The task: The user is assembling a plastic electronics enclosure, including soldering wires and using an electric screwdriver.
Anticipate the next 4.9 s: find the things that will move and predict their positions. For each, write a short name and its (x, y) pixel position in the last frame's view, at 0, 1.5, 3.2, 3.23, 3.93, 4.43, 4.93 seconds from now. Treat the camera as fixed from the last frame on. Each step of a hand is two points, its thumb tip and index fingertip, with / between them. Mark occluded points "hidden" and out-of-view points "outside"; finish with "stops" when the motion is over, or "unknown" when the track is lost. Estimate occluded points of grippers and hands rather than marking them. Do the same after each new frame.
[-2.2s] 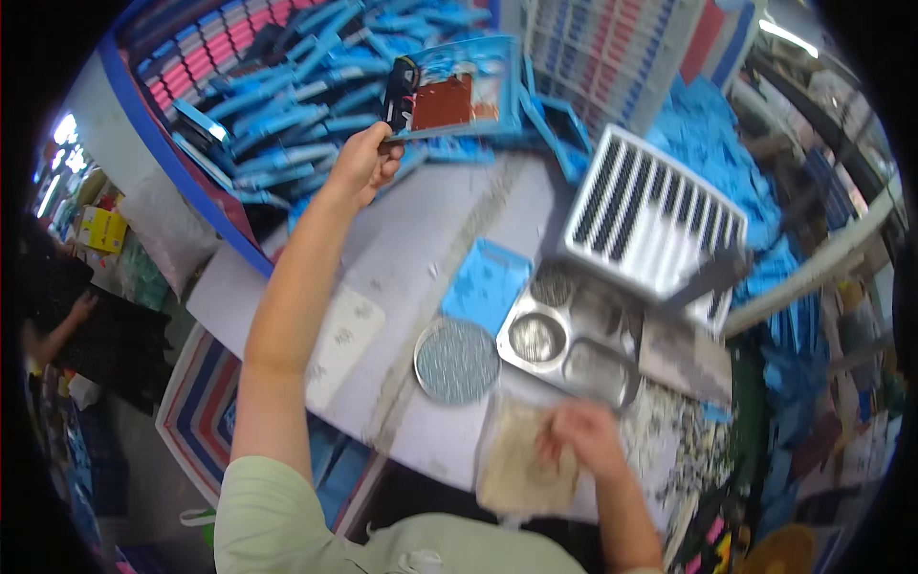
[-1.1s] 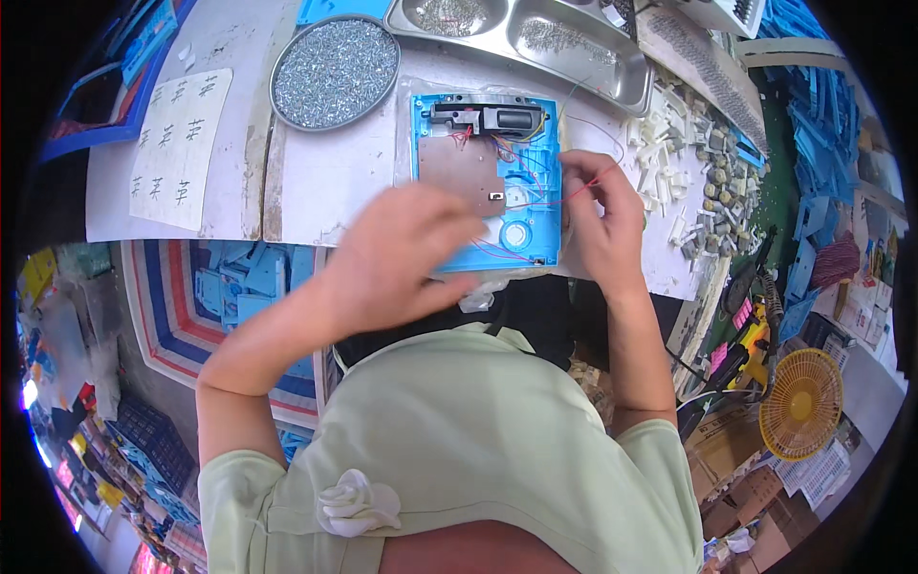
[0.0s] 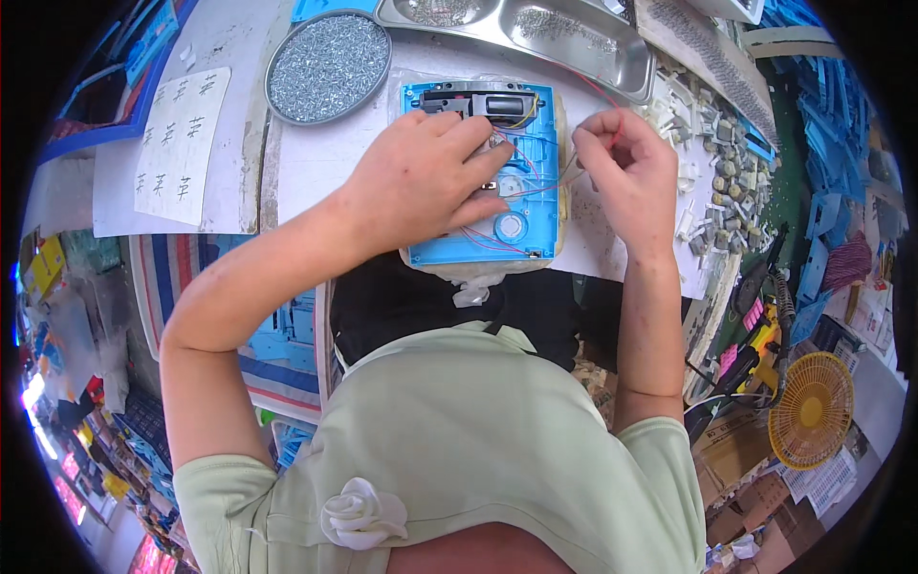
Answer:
white plastic latch: hidden hidden hidden hidden hidden (706, 194) (549, 264)
left hand: (485, 207)/(507, 152) (424, 278)/(423, 260) (409, 272)/(419, 250) (410, 271)/(419, 249) (546, 51)/(537, 40) (581, 31)/(587, 15) (455, 231)/(459, 211)
right hand: (576, 139)/(578, 137) (462, 287)/(456, 250) (519, 246)/(515, 221) (518, 246)/(515, 222) (678, 174)/(689, 177) (687, 205)/(704, 188) (557, 284)/(563, 242)

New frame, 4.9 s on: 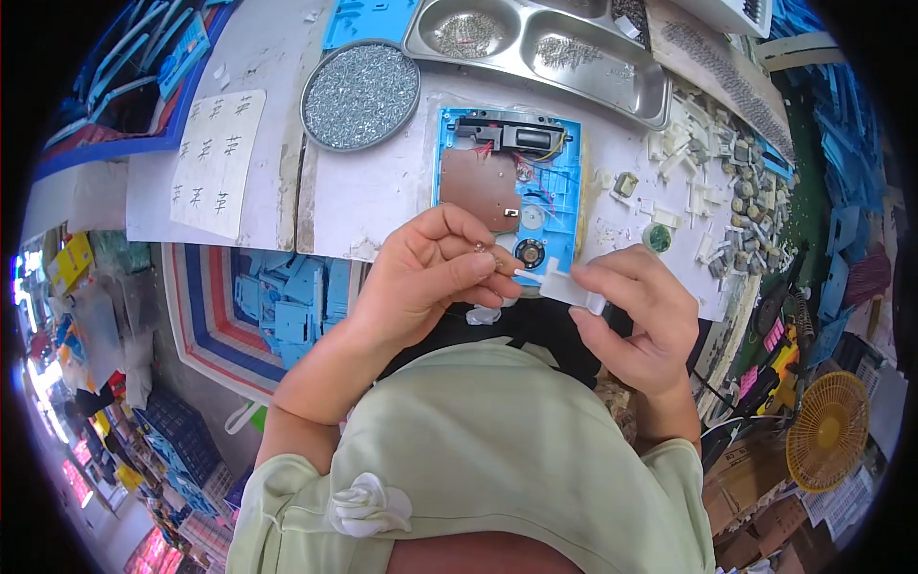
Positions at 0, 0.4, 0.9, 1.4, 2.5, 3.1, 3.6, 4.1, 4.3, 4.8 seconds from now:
white plastic latch: (565, 288) (554, 287) (655, 304) (575, 232) (551, 220) stops
small metal motor with cream end: hidden hidden hidden hidden (753, 230) (670, 153) (666, 143) (684, 169) (676, 171) (706, 232)
left hand: (480, 256)/(484, 237) (502, 266)/(496, 252) (529, 221)/(546, 204) (499, 200)/(498, 191) (506, 259)/(525, 234) (646, 176)/(650, 142) (630, 155)/(638, 128) (640, 170)/(638, 141) (656, 187)/(643, 166) (676, 69)/(665, 57)
right hand: (574, 307)/(578, 268) (572, 309)/(569, 281) (649, 330)/(646, 283) (594, 254)/(598, 226) (730, 214)/(739, 200) (676, 164)/(674, 150) (688, 141)/(662, 135) (703, 173)/(681, 158) (687, 181)/(675, 161) (690, 255)/(710, 208)

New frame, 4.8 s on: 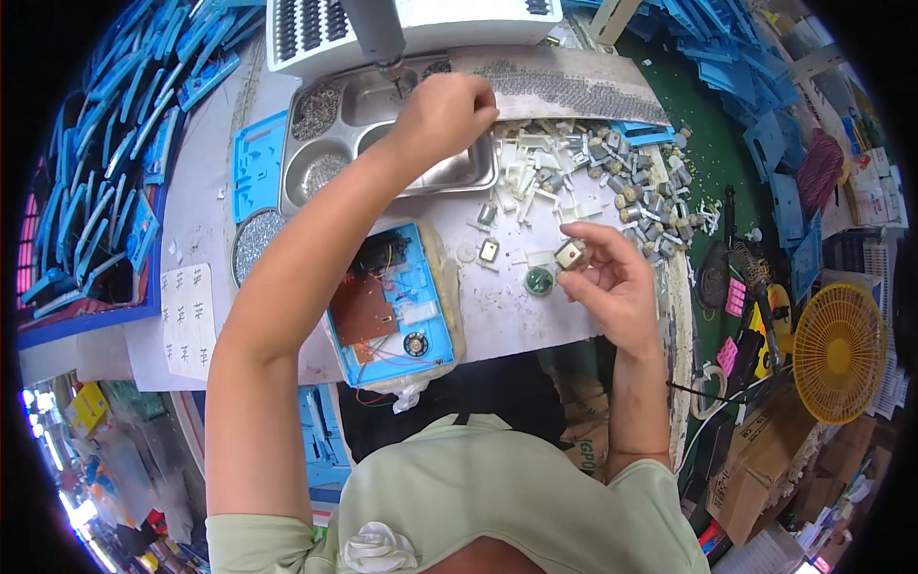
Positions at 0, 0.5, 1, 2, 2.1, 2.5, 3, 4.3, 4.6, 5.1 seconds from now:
small metal motor with cream end: (569, 255) (589, 253) (560, 273) (449, 328) (450, 331) (438, 357) (430, 366) (427, 272) (419, 274) (416, 277)
left hand: (495, 115)/(486, 109) (506, 92)/(498, 83) (474, 225)/(481, 207) (430, 354)/(418, 328) (429, 352)/(417, 328) (414, 358)/(404, 347) (414, 367)/(403, 357) (380, 307)/(370, 299) (393, 296)/(390, 284) (343, 285)/(341, 279)
right hand: (563, 284)/(564, 231) (579, 278)/(587, 227) (566, 290)/(555, 259) (446, 354)/(433, 305) (449, 356)/(434, 307) (451, 363)/(420, 340) (444, 365)/(418, 359) (436, 285)/(428, 260) (439, 280)/(432, 261) (408, 260)/(423, 248)

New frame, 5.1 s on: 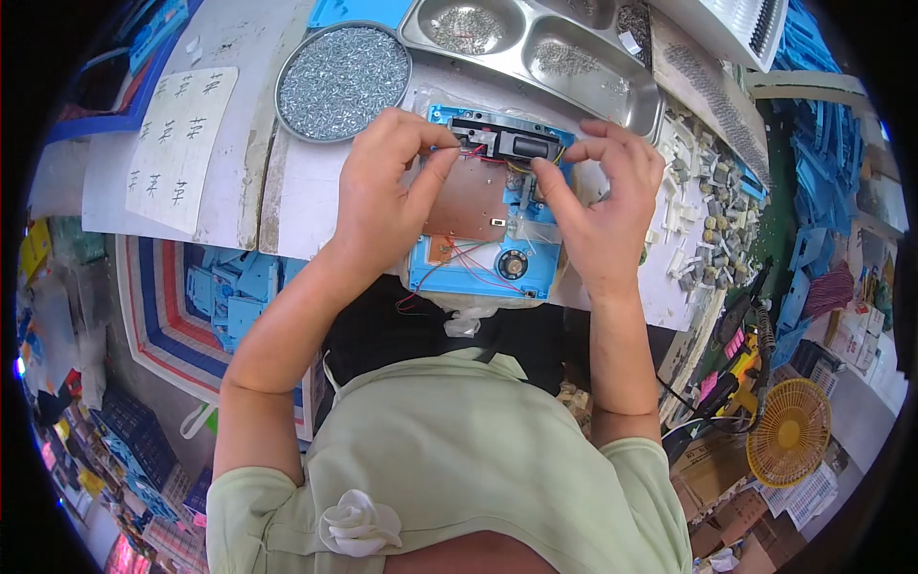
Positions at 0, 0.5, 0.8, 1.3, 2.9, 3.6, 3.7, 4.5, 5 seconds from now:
blue plastic enclosure with circuit board: (491, 204) (492, 205) (496, 205) (501, 204) stops
black soldering iron: hidden hidden hidden hidden (752, 387) (622, 295) (622, 295) (618, 280) (618, 279)
left hand: (445, 157)/(448, 149) (454, 177)/(455, 156) (486, 186)/(476, 172) (517, 207)/(533, 181) (520, 195)/(532, 188) (525, 200)/(540, 187) (525, 199)/(540, 186) (525, 190)/(542, 177) (527, 190)/(543, 176)
right hand: (543, 169)/(569, 167) (550, 196)/(565, 192) (542, 190)/(566, 154) (540, 199)/(556, 193) (765, 398)/(762, 390) (607, 306)/(634, 286) (606, 304)/(633, 285) (602, 285)/(625, 267) (600, 284)/(623, 265)

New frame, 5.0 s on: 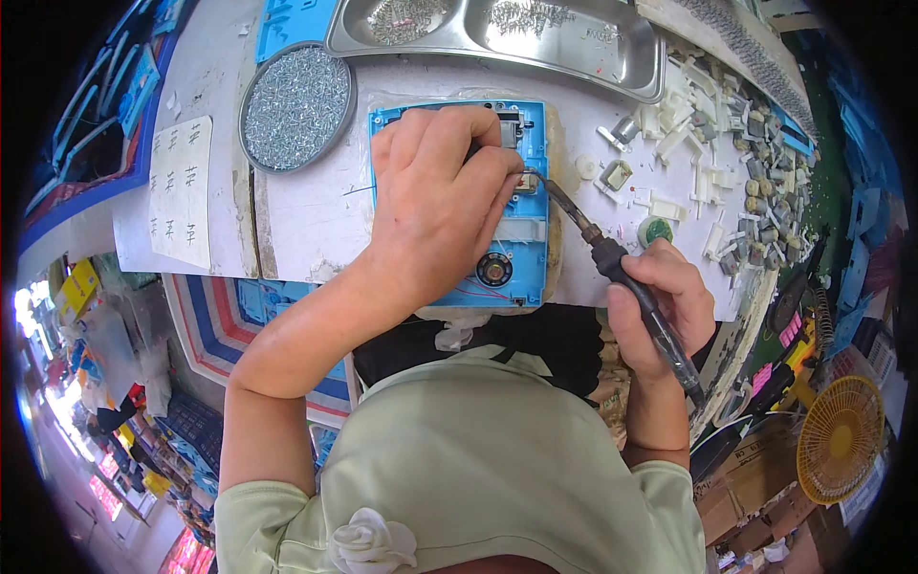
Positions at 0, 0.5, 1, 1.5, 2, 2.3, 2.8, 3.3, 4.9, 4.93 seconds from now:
black soldering iron: (624, 277) (620, 275) (622, 281) (636, 281) (639, 277) (642, 277) (630, 291) (621, 287) (660, 272) (660, 272)
left hand: (503, 180)/(514, 162) (501, 180)/(514, 164) (501, 179)/(517, 165) (500, 178)/(516, 164) (502, 184)/(510, 169) (503, 198)/(514, 181) (504, 203)/(513, 189) (505, 203)/(514, 188) (396, 199)/(405, 168) (402, 195)/(410, 167)
right hand: (603, 283)/(629, 260) (603, 285)/(629, 261) (601, 287)/(616, 271) (616, 287)/(634, 267) (618, 286)/(640, 265) (622, 286)/(646, 265) (608, 297)/(629, 278) (598, 296)/(621, 275) (641, 285)/(670, 256) (640, 285)/(670, 255)

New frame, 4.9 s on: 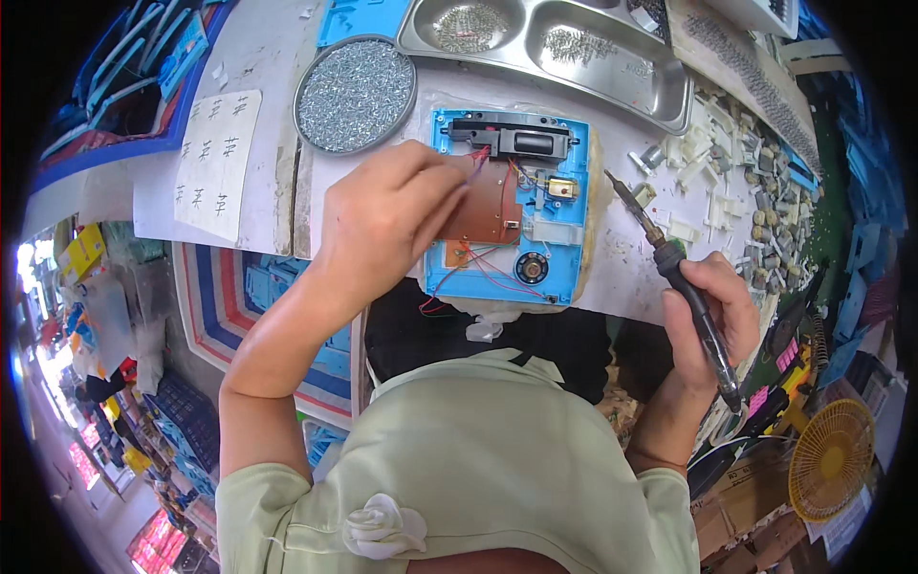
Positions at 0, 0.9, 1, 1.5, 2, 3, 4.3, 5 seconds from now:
black soldering iron: (678, 280) (652, 196) (628, 175) (618, 204) (637, 211) (621, 200) (601, 260) (611, 270)
left hand: (453, 189)/(466, 164) (487, 163)/(495, 150) (465, 153)/(469, 144) (449, 199)/(463, 177) (485, 190)/(505, 172) (519, 185)/(522, 173) (502, 170)/(496, 161) (503, 168)/(496, 163)
right hand: (659, 291)/(688, 265) (614, 225)/(649, 167) (585, 203)/(615, 139) (588, 213)/(609, 161) (608, 221)/(633, 172) (594, 204)/(615, 156) (576, 258)/(590, 234) (583, 267)/(597, 248)

